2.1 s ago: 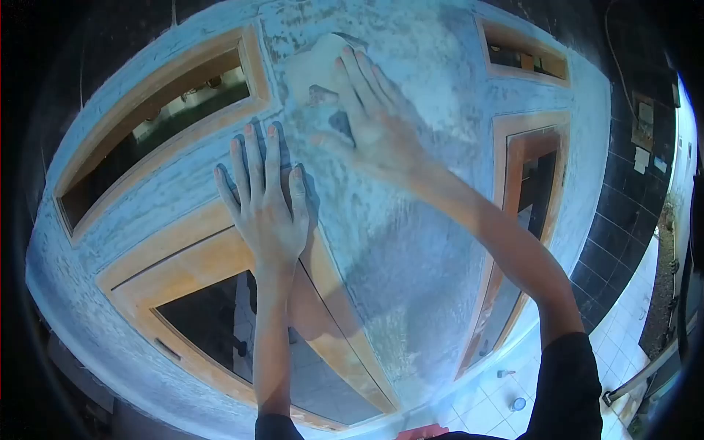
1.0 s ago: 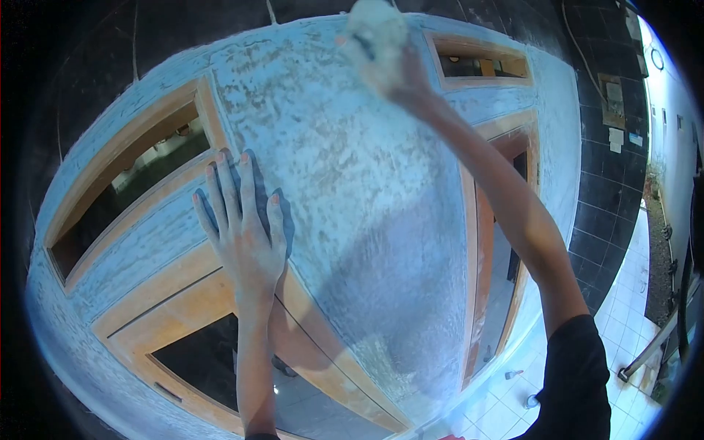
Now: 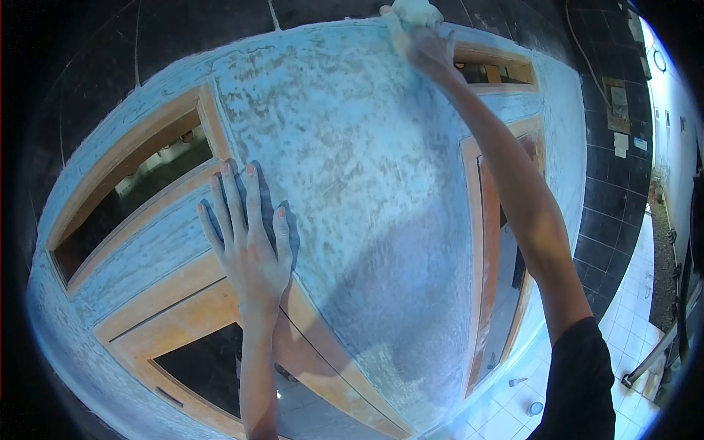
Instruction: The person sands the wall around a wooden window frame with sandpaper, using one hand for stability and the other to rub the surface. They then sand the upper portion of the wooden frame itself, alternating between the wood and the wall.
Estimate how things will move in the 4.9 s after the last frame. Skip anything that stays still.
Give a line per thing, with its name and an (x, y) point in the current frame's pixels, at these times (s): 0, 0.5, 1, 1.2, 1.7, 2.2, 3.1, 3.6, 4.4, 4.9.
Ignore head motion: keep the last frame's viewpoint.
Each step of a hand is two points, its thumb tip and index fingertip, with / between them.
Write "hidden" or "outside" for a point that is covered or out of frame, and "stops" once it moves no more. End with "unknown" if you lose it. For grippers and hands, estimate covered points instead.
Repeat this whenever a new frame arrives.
folded pale sandpaper sheet: (416, 15) (375, 30) (393, 32) (417, 27) (374, 32) (377, 30) (430, 19) (389, 29) (380, 26) (281, 60)
right hand: (385, 31)/(397, 20) (351, 65)/(368, 31) (377, 64)/(402, 28) (391, 44)/(418, 21) (358, 62)/(365, 23) (364, 61)/(369, 31) (416, 48)/(422, 24) (371, 63)/(379, 37) (371, 55)/(374, 34) (294, 88)/(296, 74)

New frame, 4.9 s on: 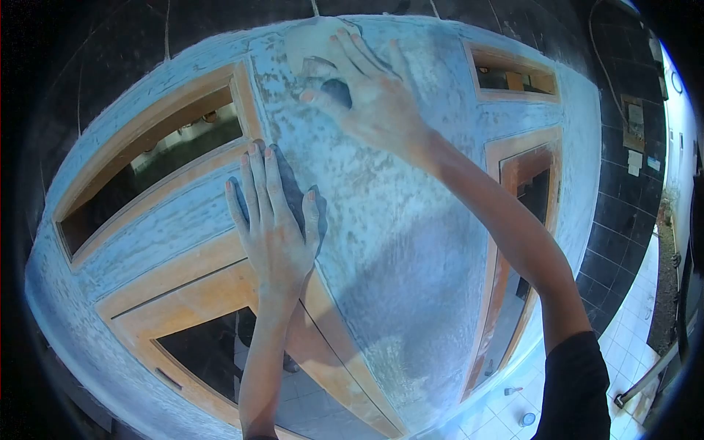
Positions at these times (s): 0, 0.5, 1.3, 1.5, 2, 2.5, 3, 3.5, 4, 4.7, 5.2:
folded pale sandpaper sheet: (321, 46) (317, 29) (286, 82) (355, 38) (322, 96) (355, 122) (417, 102) (439, 86) (428, 96) (424, 96) (437, 77)
left hand: (307, 191)/(267, 150) (302, 194)/(255, 156) (297, 200)/(247, 163) (287, 204)/(244, 167) (278, 211)/(240, 168) (282, 210)/(244, 166) (286, 211)/(244, 166) (287, 210)/(246, 164) (291, 206)/(251, 161) stops
right hand: (332, 76)/(335, 61) (318, 63)/(321, 44) (301, 139)/(298, 111) (335, 75)/(341, 53) (324, 154)/(332, 107) (356, 186)/(381, 124) (378, 167)/(425, 113) (389, 150)/(438, 106) (373, 167)/(434, 116) (383, 163)/(436, 107) (382, 144)/(442, 96)

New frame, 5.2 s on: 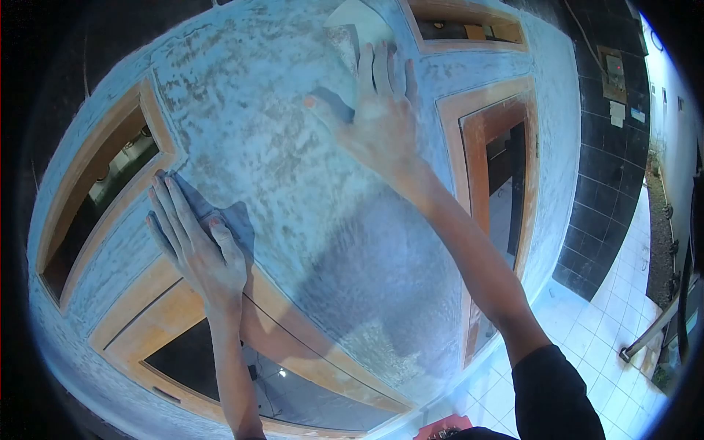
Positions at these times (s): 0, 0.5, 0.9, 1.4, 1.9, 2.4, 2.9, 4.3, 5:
folded pale sandpaper sheet: (357, 33) (347, 48) (350, 38) (336, 73) (308, 119) (301, 142) (313, 74) (358, 30) (296, 145)
right hand: (303, 123)/(369, 53) (296, 139)/(364, 63) (297, 111)/(369, 53) (282, 168)/(352, 93) (274, 222)/(322, 134) (278, 239)/(321, 147) (274, 184)/(325, 92) (327, 97)/(367, 44) (287, 233)/(317, 150)

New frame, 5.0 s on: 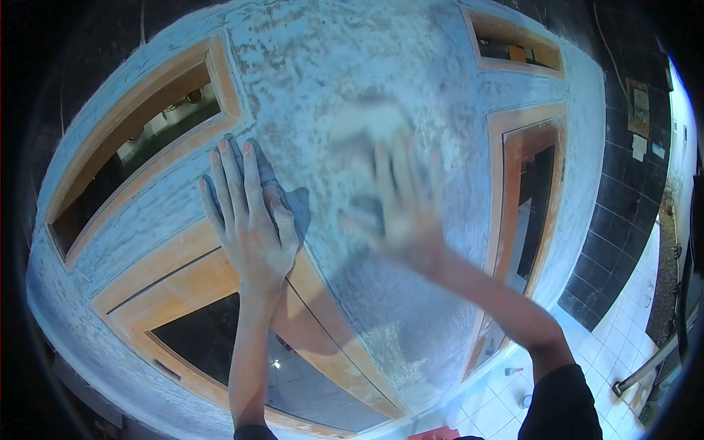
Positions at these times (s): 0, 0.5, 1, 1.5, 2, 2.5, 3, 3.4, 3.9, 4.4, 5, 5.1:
folded pale sandpaper sheet: (368, 132) (429, 59) (445, 30) (438, 25) (428, 36) (442, 68) (443, 86) (454, 61) (459, 64) (455, 61) (461, 114) (456, 51)
left hand: (270, 197)/(246, 143) (276, 195)/(248, 143) (280, 195)/(254, 142) (296, 170)/(267, 121) unknown
right hand: (344, 215)/(389, 140) (381, 133)/(440, 80) (390, 99)/(444, 46) (391, 81)/(442, 39) (386, 107)/(429, 55) (409, 138)/(448, 83) (416, 164)/(447, 107) (426, 129)/(462, 77) (441, 128)/(467, 76) (436, 115)/(466, 67) (451, 157)/(479, 105) (441, 117)/(468, 66)

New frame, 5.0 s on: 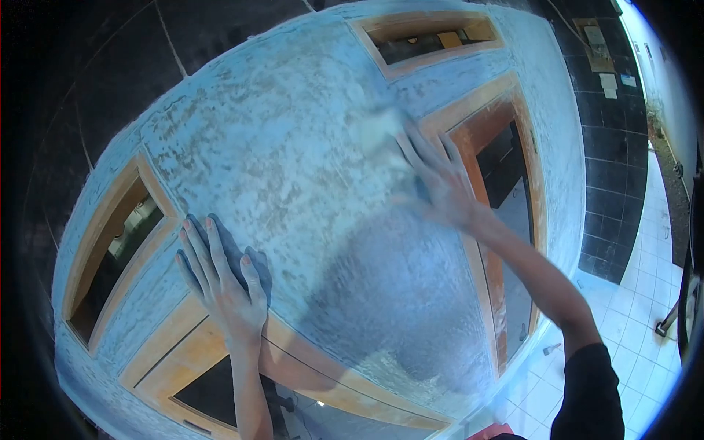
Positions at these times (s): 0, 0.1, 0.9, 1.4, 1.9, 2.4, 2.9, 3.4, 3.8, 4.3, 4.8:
folded pale sandpaper sheet: (377, 137) (349, 74) (383, 136) (383, 147) (380, 144) (374, 149) (376, 143) (377, 115) (380, 130) (363, 118) (364, 99)
right hand: (381, 185)/(394, 120) (357, 148)/(368, 83) (380, 189)/(393, 119) (383, 200)/(392, 131) (379, 201)/(391, 131) (373, 212)/(391, 138) (371, 198)/(393, 129) (375, 173)/(393, 108) (381, 188)/(398, 122) (366, 180)/(384, 111) (372, 172)/(391, 101)

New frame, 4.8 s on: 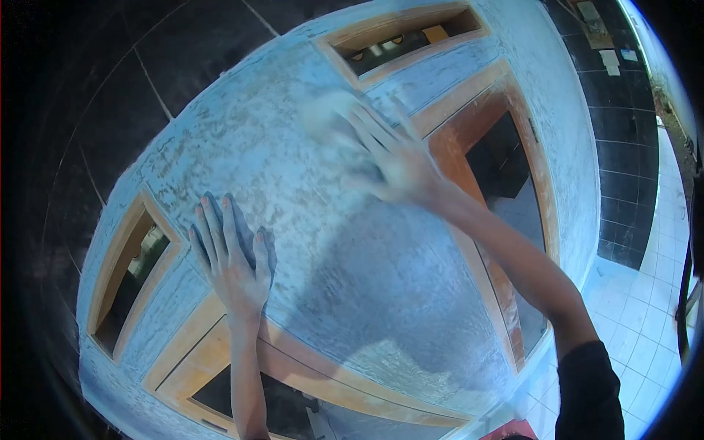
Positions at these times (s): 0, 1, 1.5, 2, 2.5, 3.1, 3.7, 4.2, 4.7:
folded pale sandpaper sheet: (331, 118) (319, 86) (293, 59) (290, 53) (287, 55) (326, 103) (351, 181) (270, 101) (256, 63)
right hand: (348, 187)/(358, 116) (336, 163)/(350, 90) (306, 130)/(319, 68) (301, 129)/(316, 63) (303, 125)/(314, 67) (341, 171)/(348, 103) (358, 237)/(367, 164) (275, 155)/(284, 87) (252, 112)/(273, 52)

